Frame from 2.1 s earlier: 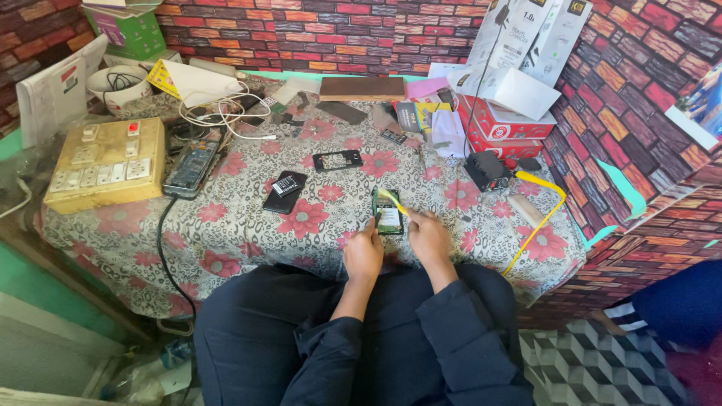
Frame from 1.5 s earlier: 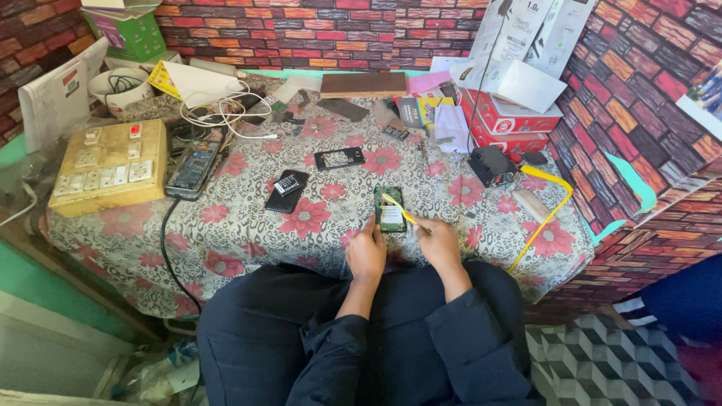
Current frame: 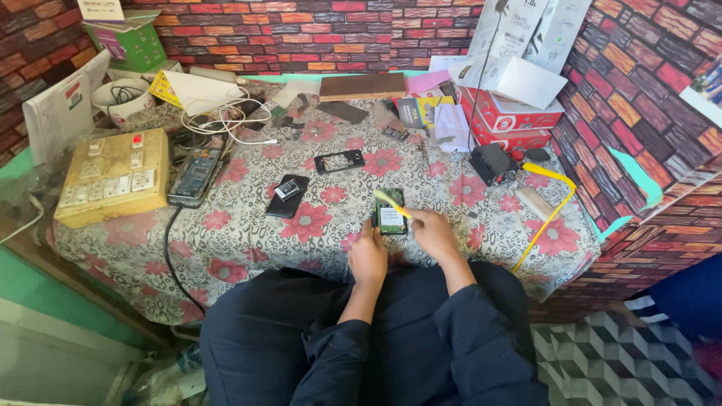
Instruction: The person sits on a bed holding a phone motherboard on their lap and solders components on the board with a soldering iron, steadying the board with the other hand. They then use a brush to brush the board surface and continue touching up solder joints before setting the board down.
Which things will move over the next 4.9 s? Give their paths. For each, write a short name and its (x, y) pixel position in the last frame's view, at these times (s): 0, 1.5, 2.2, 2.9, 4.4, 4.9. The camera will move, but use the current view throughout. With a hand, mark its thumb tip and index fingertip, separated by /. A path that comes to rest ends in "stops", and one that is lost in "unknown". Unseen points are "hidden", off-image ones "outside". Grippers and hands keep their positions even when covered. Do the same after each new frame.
right hand: (416, 221)/(408, 207) (416, 226)/(412, 213) (418, 218)/(416, 208) (416, 216)/(415, 207) (406, 236)/(409, 220) (414, 239)/(420, 215)

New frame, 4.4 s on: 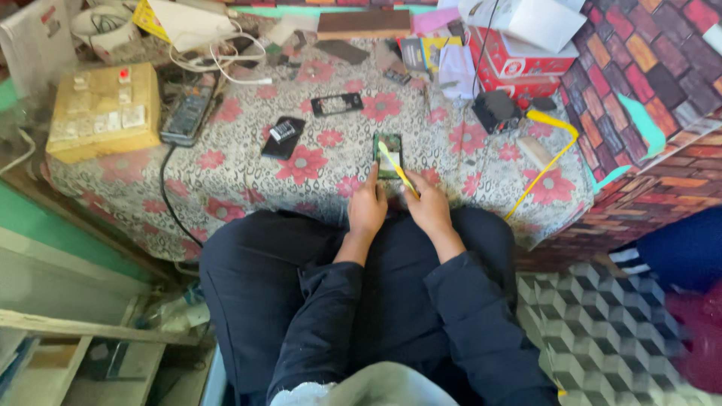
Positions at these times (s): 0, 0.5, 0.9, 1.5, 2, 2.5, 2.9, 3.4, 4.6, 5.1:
yellow toothbrush: (400, 171) (404, 172) (432, 189) (425, 175) (421, 160) (403, 165) (421, 159) (411, 192) (411, 176) (408, 155)
left hand: (380, 186)/(374, 163) (382, 190)/(369, 161) (385, 183)/(377, 186) (383, 186)/(371, 164) (383, 188)/(370, 164) (381, 187)/(370, 167) (372, 183)/(364, 169) (368, 179)/(358, 166) (376, 186)/(363, 168) (376, 187)/(371, 169)
right hand: (404, 186)/(408, 170) (411, 190)/(418, 166) (419, 184)/(426, 186) (416, 169)/(422, 171) (426, 169)/(427, 159) (416, 174)/(414, 163) (426, 170)/(426, 157) (427, 199)/(421, 190) (418, 188)/(419, 172) (414, 163)/(413, 152)

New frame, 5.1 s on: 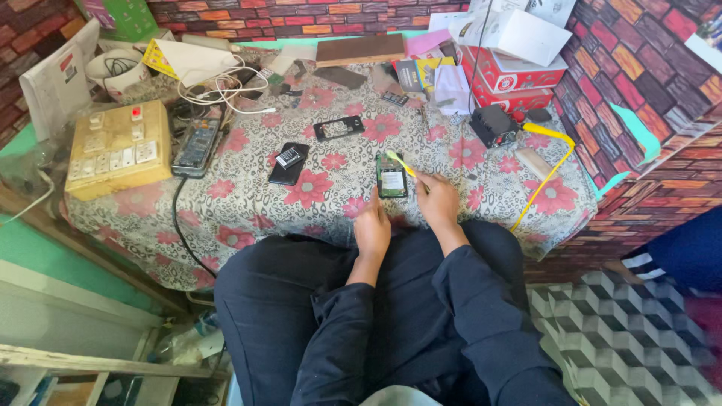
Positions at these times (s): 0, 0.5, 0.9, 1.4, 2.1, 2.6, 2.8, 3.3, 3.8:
yellow toothbrush: (410, 171) (397, 178) (400, 177) (406, 176) (409, 177) (419, 170) (420, 169) (422, 168) (387, 189)
opened phone with green motherboard: (391, 176) (391, 176) (391, 176) (391, 176) (391, 176) (391, 176) (390, 175) (393, 183) (365, 176)
left hand: (380, 205)/(374, 187) (383, 203)/(376, 187) (382, 204)/(376, 187) (382, 205)/(375, 188) (382, 205)/(376, 187) (352, 179)/(340, 162) (403, 200)/(394, 182) (396, 212)/(406, 191) (354, 188)/(345, 180)
right hand: (416, 179)/(414, 169) (411, 187)/(407, 177) (412, 190)/(410, 178) (415, 191)/(411, 177) (418, 191)/(415, 178) (426, 184)/(426, 171) (426, 185)/(426, 172) (428, 183)/(430, 171) (402, 198)/(397, 185)

